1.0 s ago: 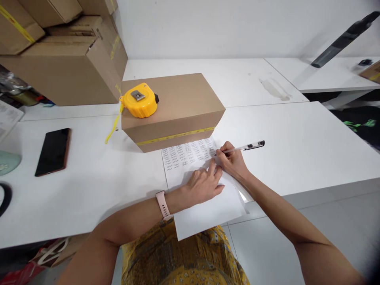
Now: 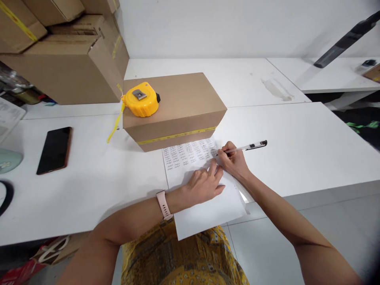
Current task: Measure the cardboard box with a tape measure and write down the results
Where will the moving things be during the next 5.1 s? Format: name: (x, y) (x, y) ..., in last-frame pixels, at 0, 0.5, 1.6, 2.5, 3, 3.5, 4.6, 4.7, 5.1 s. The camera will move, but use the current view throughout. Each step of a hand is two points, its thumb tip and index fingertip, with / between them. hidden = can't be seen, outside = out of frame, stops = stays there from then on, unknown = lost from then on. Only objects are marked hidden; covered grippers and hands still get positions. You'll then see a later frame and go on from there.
black and clear pen: (242, 148) (243, 148) (244, 148) (244, 148) (243, 147) (246, 146) (235, 153) stops
left hand: (222, 185)/(218, 167) (222, 185)/(218, 167) (222, 185)/(218, 167) (222, 184)/(218, 168) (222, 184)/(217, 167) (223, 185)/(218, 168) (209, 164)/(210, 158) (184, 139)/(184, 127) (158, 111)/(149, 91)
right hand: (217, 152)/(224, 155) (218, 151)/(225, 155) (220, 151)/(227, 155) (220, 150)/(226, 155) (220, 150)/(227, 154) (221, 149)/(227, 154) (248, 144)/(243, 130) (248, 142)/(243, 130) (249, 140)/(243, 135)

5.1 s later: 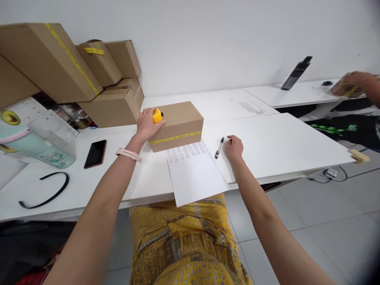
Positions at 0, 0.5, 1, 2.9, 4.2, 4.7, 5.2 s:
yellow tape measure: (157, 116) (182, 136) (143, 115) (172, 139) (181, 144) (182, 144) (134, 149)
left hand: (164, 122)/(159, 112) (190, 133)/(185, 130) (146, 107)/(146, 108) (174, 126)/(181, 137) (187, 133)/(185, 139) (188, 134)/(184, 140) (144, 146)/(133, 140)
right hand: (230, 141)/(226, 138) (219, 131)/(214, 128) (208, 100)/(213, 102) (167, 103)/(173, 106) (168, 105)/(172, 108) (168, 105)/(172, 107) (198, 96)/(197, 105)

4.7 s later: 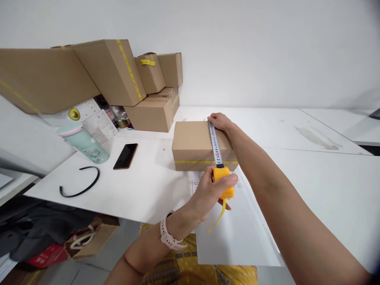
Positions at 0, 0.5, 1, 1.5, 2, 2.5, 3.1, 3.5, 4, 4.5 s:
yellow tape measure: (223, 181) (163, 170) (161, 156) (205, 207) (242, 239) (238, 233) (220, 247) (219, 251) (221, 252) (223, 255)
cardboard box with yellow tape: (202, 146) (202, 146) (217, 146) (216, 143) (216, 144) (216, 145) (214, 155) (210, 163) (210, 139) (210, 139)
left hand: (240, 175)/(227, 175) (176, 173)/(165, 159) (167, 156)/(166, 147) (218, 222)/(208, 189) (267, 266)/(246, 223) (259, 256)/(238, 219) (236, 281)/(224, 229) outside/(221, 227) outside/(222, 226) outside/(217, 216)
right hand: (207, 120)/(210, 123) (252, 118)/(245, 127) (253, 124)/(251, 124) (245, 121)/(239, 124) (246, 124)/(232, 119) (247, 124)/(229, 123) (239, 138)/(239, 129) (241, 164)/(245, 155) (279, 130)/(254, 130) (269, 182)/(261, 181)

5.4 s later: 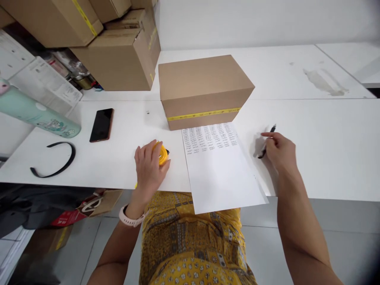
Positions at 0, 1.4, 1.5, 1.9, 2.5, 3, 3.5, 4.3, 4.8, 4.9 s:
black and clear pen: (267, 142) (208, 183) (211, 179) (221, 142) (218, 140) (217, 141) (218, 140) stops
left hand: (169, 159)/(165, 144) (195, 193)/(196, 165) stops
right hand: (268, 141)/(262, 135) (188, 169)/(186, 166) (190, 166)/(190, 166) (198, 144)/(204, 145) (197, 144)/(205, 148) (197, 145)/(204, 149) (198, 144)/(206, 149) stops

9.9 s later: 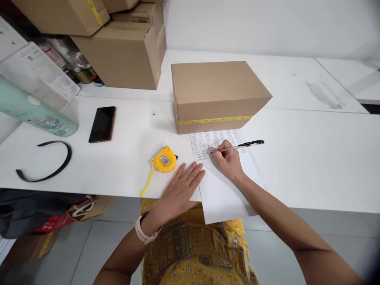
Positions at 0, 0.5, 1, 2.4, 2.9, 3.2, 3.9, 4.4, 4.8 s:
black and clear pen: (237, 146) (254, 145) (283, 159) (336, 159) (240, 149) (236, 151) stops
right hand: (213, 150)/(221, 155) (227, 145)/(232, 149) (283, 150)/(275, 143) (283, 150)/(284, 149) (213, 150)/(220, 154) (210, 152)/(216, 156) stops

